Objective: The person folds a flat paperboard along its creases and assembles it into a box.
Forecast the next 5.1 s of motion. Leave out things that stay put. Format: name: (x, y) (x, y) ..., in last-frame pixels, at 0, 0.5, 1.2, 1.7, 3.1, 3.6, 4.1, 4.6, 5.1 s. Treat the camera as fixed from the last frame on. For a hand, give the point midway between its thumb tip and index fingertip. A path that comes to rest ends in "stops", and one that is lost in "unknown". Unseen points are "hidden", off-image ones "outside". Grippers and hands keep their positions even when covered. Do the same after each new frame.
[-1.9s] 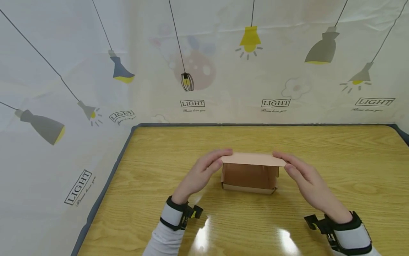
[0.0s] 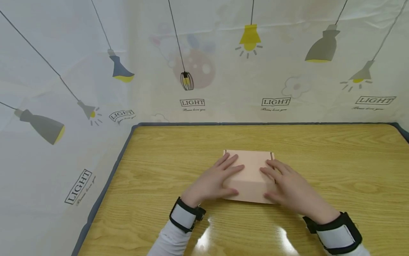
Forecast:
left hand: (240, 176) (239, 177) (238, 176) (239, 176) (231, 170) (230, 166) (230, 166) (231, 166) (220, 157)
right hand: (260, 178) (258, 173) (258, 170) (261, 170) (257, 175) (259, 170) (259, 171) (262, 169) (276, 165)

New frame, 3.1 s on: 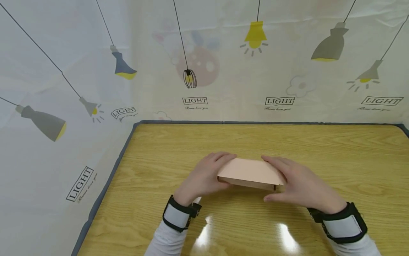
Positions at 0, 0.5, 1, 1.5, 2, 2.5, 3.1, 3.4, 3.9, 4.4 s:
left hand: (233, 169) (232, 165) (233, 166) (233, 166) (223, 157) (219, 157) (222, 155) stops
right hand: (260, 175) (262, 170) (262, 171) (265, 169) (279, 166) (282, 165) (278, 164) stops

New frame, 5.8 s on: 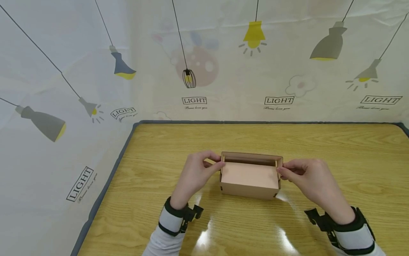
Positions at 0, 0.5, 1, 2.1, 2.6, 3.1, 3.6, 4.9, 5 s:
left hand: (223, 162) (223, 163) (228, 164) (231, 170) stops
right hand: (275, 168) (275, 168) (276, 167) (274, 169) (271, 176) (267, 173) (268, 174) (267, 177) (267, 177)

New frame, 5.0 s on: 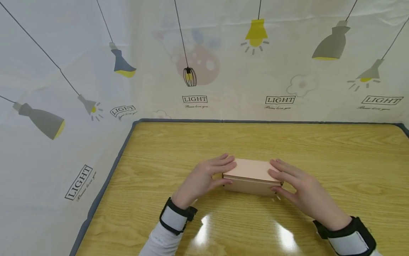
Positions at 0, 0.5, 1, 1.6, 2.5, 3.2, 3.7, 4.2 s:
pink cardboard box: (252, 177) (251, 177) (252, 176) (252, 176) (251, 175) (248, 174) (246, 161) (246, 160)
left hand: (233, 171) (232, 172) (232, 165) (228, 160) (233, 166) (231, 175) (231, 163) (231, 162)
right hand: (268, 177) (267, 179) (266, 176) (273, 166) (264, 170) (262, 182) (260, 167) (260, 166)

